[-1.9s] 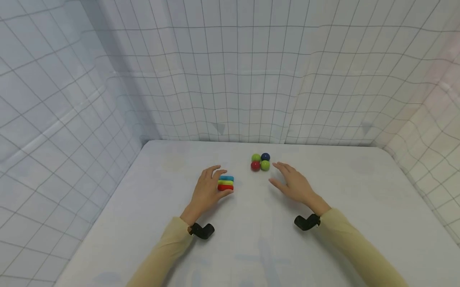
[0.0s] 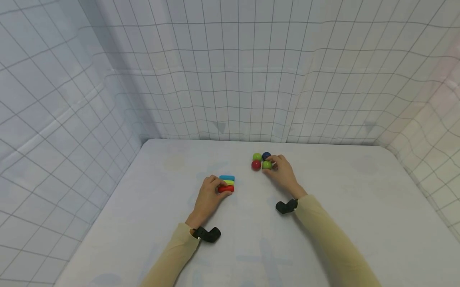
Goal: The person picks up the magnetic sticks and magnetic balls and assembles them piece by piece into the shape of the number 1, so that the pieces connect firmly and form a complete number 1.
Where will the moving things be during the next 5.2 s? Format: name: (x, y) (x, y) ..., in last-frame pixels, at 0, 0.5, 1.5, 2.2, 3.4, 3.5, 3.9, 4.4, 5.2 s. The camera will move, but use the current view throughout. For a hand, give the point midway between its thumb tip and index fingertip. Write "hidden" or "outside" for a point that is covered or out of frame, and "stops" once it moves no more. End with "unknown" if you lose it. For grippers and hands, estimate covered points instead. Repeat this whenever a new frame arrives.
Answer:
red magnetic stick: (226, 189) (226, 190) (227, 189) (238, 192) (255, 185) (257, 184) (259, 181) stops
left hand: (222, 190) (222, 191) (223, 191) (234, 192) (250, 185) (252, 184) (254, 180) stops

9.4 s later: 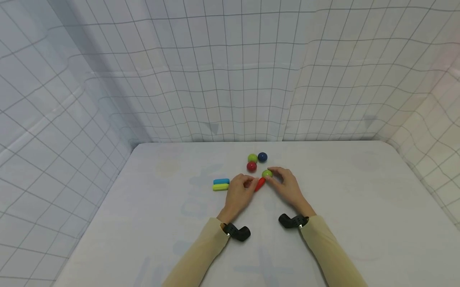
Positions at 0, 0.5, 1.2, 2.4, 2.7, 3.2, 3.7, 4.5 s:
red magnetic ball: (252, 167) (252, 167) (252, 167) (251, 167) (250, 168) (250, 171) (249, 173) (248, 180)
left hand: (249, 180) (247, 177) (245, 164) (246, 165) (245, 167) (244, 169) (244, 172) (243, 179)

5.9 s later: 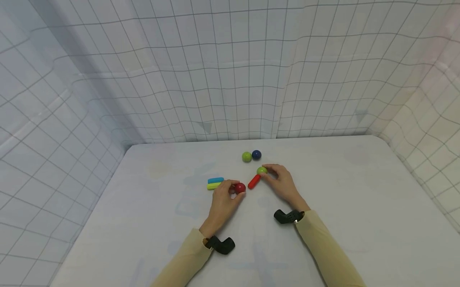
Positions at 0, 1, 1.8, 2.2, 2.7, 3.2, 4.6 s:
red magnetic ball: (240, 188) (243, 190) (244, 190) (245, 190) (245, 190) (246, 190) (249, 190)

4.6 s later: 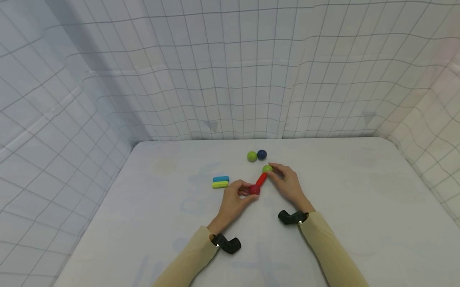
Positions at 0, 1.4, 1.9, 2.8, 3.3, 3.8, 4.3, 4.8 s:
red magnetic stick: (262, 180) (268, 176) (269, 176) (270, 175) (270, 175) (270, 175) stops
green magnetic ball: (267, 170) (270, 167) (272, 165) (272, 165) (272, 165) (272, 164) stops
red magnetic ball: (254, 190) (264, 188) (266, 187) (267, 186) (267, 186) (268, 186) stops
left hand: (248, 191) (257, 189) stops
right hand: (260, 168) (266, 181) (263, 185) (262, 186) (261, 186) (262, 186) stops

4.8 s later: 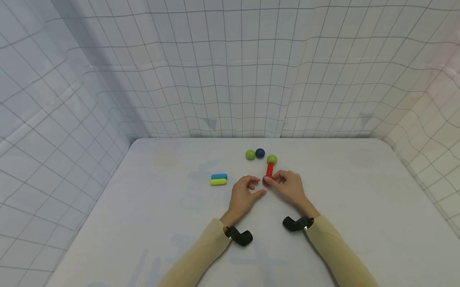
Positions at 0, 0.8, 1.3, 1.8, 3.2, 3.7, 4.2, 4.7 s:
yellow-green magnetic stick: (218, 182) (218, 182) (219, 182) (220, 182) (226, 188) (233, 189) (239, 192) (244, 193)
left hand: (255, 186) (226, 179) (215, 181) (215, 182) (221, 189) (228, 189) (233, 190) (239, 191)

